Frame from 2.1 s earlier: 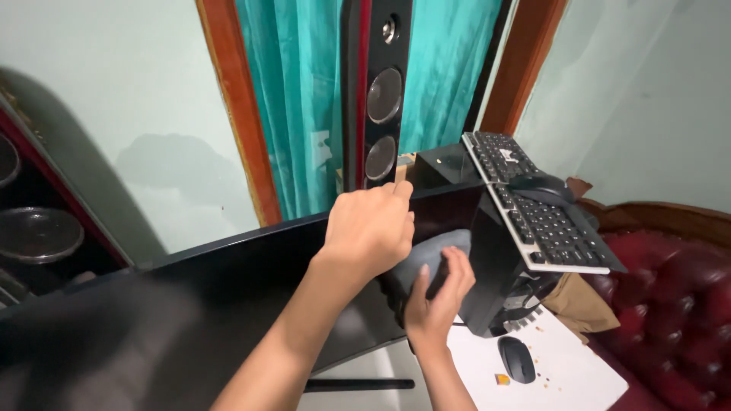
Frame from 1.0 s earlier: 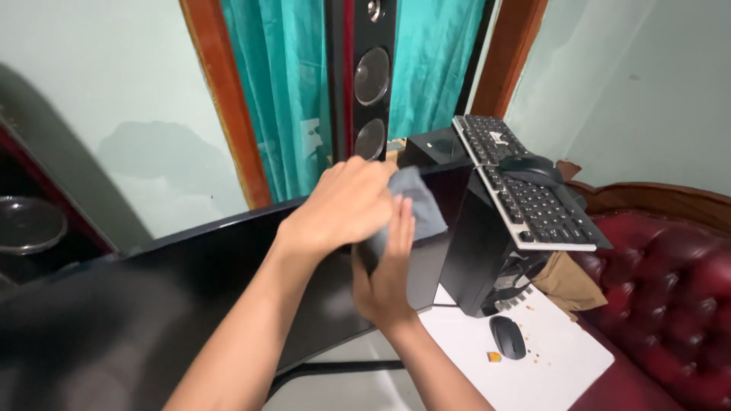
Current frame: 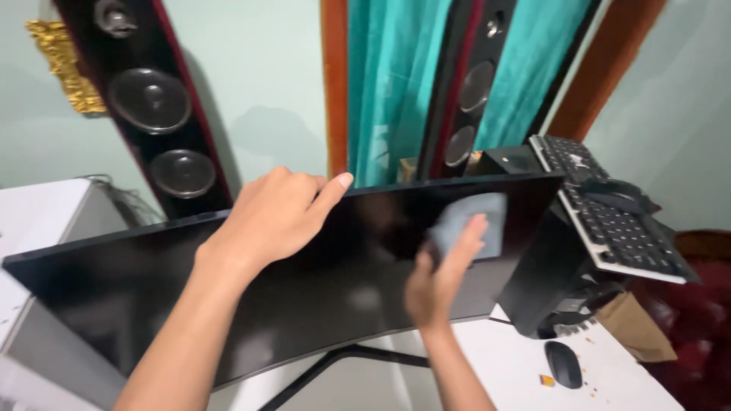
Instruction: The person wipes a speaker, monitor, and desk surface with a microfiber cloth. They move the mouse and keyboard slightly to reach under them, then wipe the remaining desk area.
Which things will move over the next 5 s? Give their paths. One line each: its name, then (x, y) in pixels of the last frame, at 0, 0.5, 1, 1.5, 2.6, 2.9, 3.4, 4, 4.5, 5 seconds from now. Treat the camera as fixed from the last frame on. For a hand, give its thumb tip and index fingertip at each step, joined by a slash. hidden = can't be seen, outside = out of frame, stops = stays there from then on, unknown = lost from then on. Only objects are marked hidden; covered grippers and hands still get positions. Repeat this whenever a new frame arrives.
gray microfiber cloth with yellow underside: (468, 226) (205, 277) (276, 245) (248, 299) (202, 319) (289, 269) (302, 267) (264, 274) (83, 322) (105, 323)
left hand: (344, 179)/(313, 218) (105, 217)/(103, 236) (16, 238)/(47, 235) (59, 291)/(97, 294) (59, 295)/(104, 310) (171, 285)/(52, 312) (225, 288)/(64, 325) (68, 313)/(82, 307) (1, 341)/(84, 303) (16, 335)/(81, 300)
right hand: (428, 247)/(474, 218) (192, 342)/(188, 269) (266, 276)/(278, 229) (257, 328)/(242, 288) (217, 354)/(180, 307) (285, 284)/(283, 242) (296, 288)/(295, 244) (257, 295)/(251, 251) (104, 360)/(50, 319) (122, 367)/(65, 331)

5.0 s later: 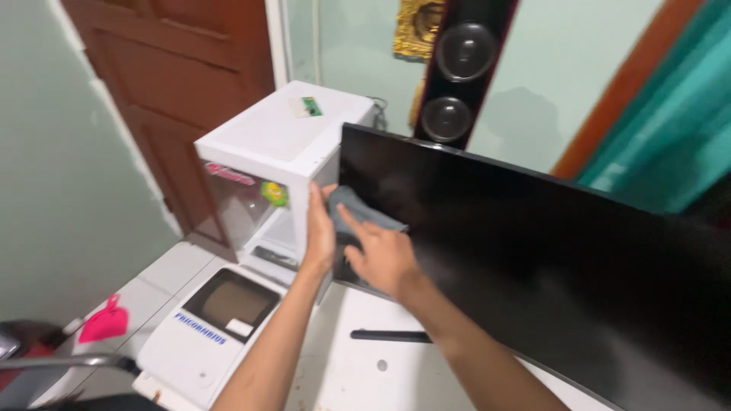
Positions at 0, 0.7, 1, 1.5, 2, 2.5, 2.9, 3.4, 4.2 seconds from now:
gray microfiber cloth with yellow underside: (360, 216) (372, 267) (395, 198) (378, 298) (411, 283) (643, 338) (627, 334) (610, 321) (621, 325)
left hand: (310, 189)/(342, 190) (314, 229)/(334, 236) (319, 238)/(336, 241) (328, 242)/(348, 249) (341, 252)/(340, 249) (473, 239)/(464, 206) (571, 203)/(568, 174) (580, 206)/(573, 185) (576, 209)/(573, 183)
right hand: (350, 252)/(341, 205) (377, 296)/(360, 259) (390, 235)/(388, 177) (381, 325)/(364, 289) (413, 317)/(402, 271) (606, 333)/(653, 312) (587, 339)/(627, 309) (580, 338)/(617, 296) (569, 349)/(636, 307)

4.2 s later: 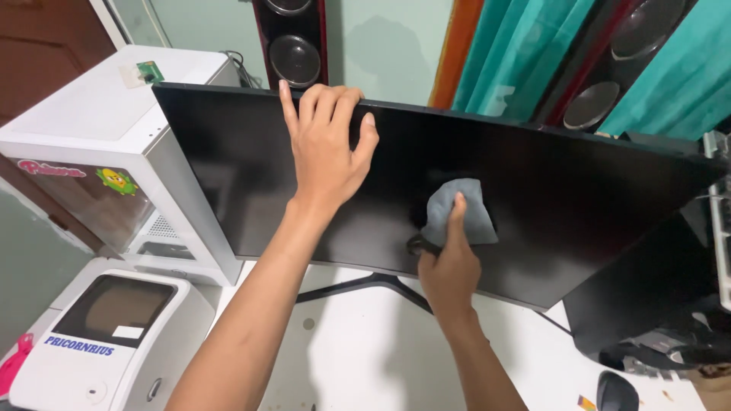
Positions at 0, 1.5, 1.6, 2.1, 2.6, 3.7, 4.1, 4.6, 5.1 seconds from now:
gray microfiber cloth with yellow underside: (455, 215) (361, 236) (372, 221) (339, 223) (361, 184) (308, 250) (266, 252) (377, 268) (388, 273)
left hand: (368, 118)/(358, 94) (246, 91)/(244, 95) (244, 91)/(242, 94) (243, 89)/(240, 93) (242, 96)/(242, 99) (226, 228)/(243, 230) (220, 226)/(242, 228) (234, 233)/(230, 229) (287, 262)/(262, 257)
right hand: (426, 248)/(457, 195) (353, 262)/(345, 222) (364, 247)/(362, 206) (348, 243)/(341, 199) (346, 202)/(352, 158) (316, 271)/(299, 237) (277, 265)/(256, 237) (379, 284)/(376, 258) (389, 286)/(382, 257)

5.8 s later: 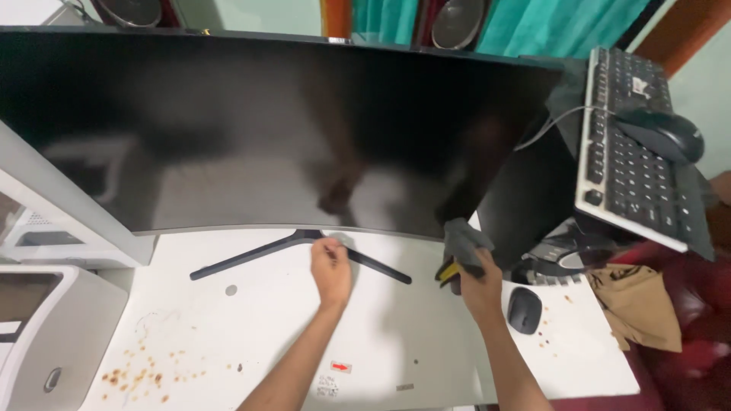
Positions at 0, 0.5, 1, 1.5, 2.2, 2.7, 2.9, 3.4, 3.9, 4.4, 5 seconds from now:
gray microfiber cloth with yellow underside: (461, 251) (505, 250) (516, 153) (483, 203) (484, 188) (462, 224) (472, 197) (469, 213) (505, 148) (517, 123) (514, 119)
left hand: (334, 245)/(333, 245) (443, 234)/(436, 226) (502, 94)/(513, 43) (504, 91)/(507, 53) (505, 101)/(506, 60) (506, 97)/(505, 58) (505, 98)/(505, 56) (502, 98)/(500, 57) (496, 99)/(497, 61) (483, 100)/(496, 61) (482, 104)/(495, 64)
right hand: (458, 263)/(464, 244) (521, 252)/(515, 240) (508, 167)/(518, 130) (478, 226)/(500, 185) (502, 162)/(496, 148) (480, 207)/(475, 196) (493, 179)/(493, 173) (482, 196)/(486, 185) (519, 127)/(528, 115) (531, 105)/(538, 91) (537, 97)/(539, 93)

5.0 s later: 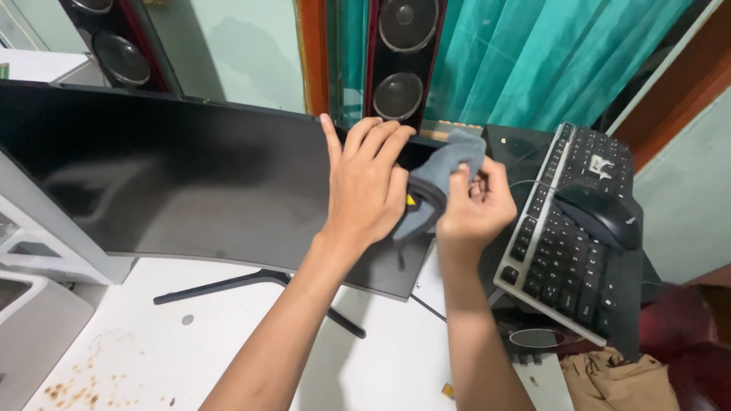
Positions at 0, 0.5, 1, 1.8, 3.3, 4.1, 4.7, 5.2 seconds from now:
gray microfiber cloth with yellow underside: (437, 179) (435, 192) (433, 167) (415, 273) (360, 307) (305, 292) (355, 306) (355, 310)
left hand: (393, 164)/(405, 128) (395, 166)/(407, 129) (396, 160)/(406, 124) (389, 196)/(397, 143) (296, 278)/(301, 272) (261, 277)/(268, 258) (259, 277)/(265, 264) (264, 276)/(270, 260)
right hand: (459, 161)/(461, 157) (457, 170)/(459, 166) (449, 151)/(463, 141) (427, 252)/(433, 242) (393, 296)/(391, 289) (336, 282)/(331, 277) (375, 297)/(379, 295) (379, 293)/(372, 296)

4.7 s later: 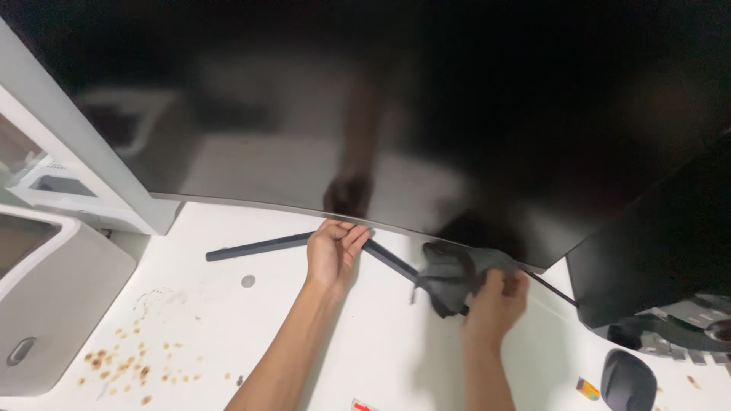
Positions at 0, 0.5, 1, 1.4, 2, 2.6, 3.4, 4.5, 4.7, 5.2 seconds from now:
gray microfiber cloth with yellow underside: (463, 275) (467, 279) (418, 276) (342, 252) (238, 254) (247, 200) (324, 83) (448, 232) (395, 203) (437, 205)
left hand: (344, 232)/(351, 216) (351, 231)/(356, 211) (347, 236)/(351, 218) (311, 233)/(317, 206) (208, 224)/(201, 193) (229, 182)/(218, 178) (360, 140)/(358, 116) (489, 265)/(476, 228) (441, 205)/(401, 185) (488, 227)/(454, 189)
right hand: (495, 264)/(495, 263) (504, 258)/(488, 262) (456, 247)/(443, 246) (364, 223)/(353, 227) (247, 217)/(244, 227) (257, 189)/(279, 182) outside outside outside outside

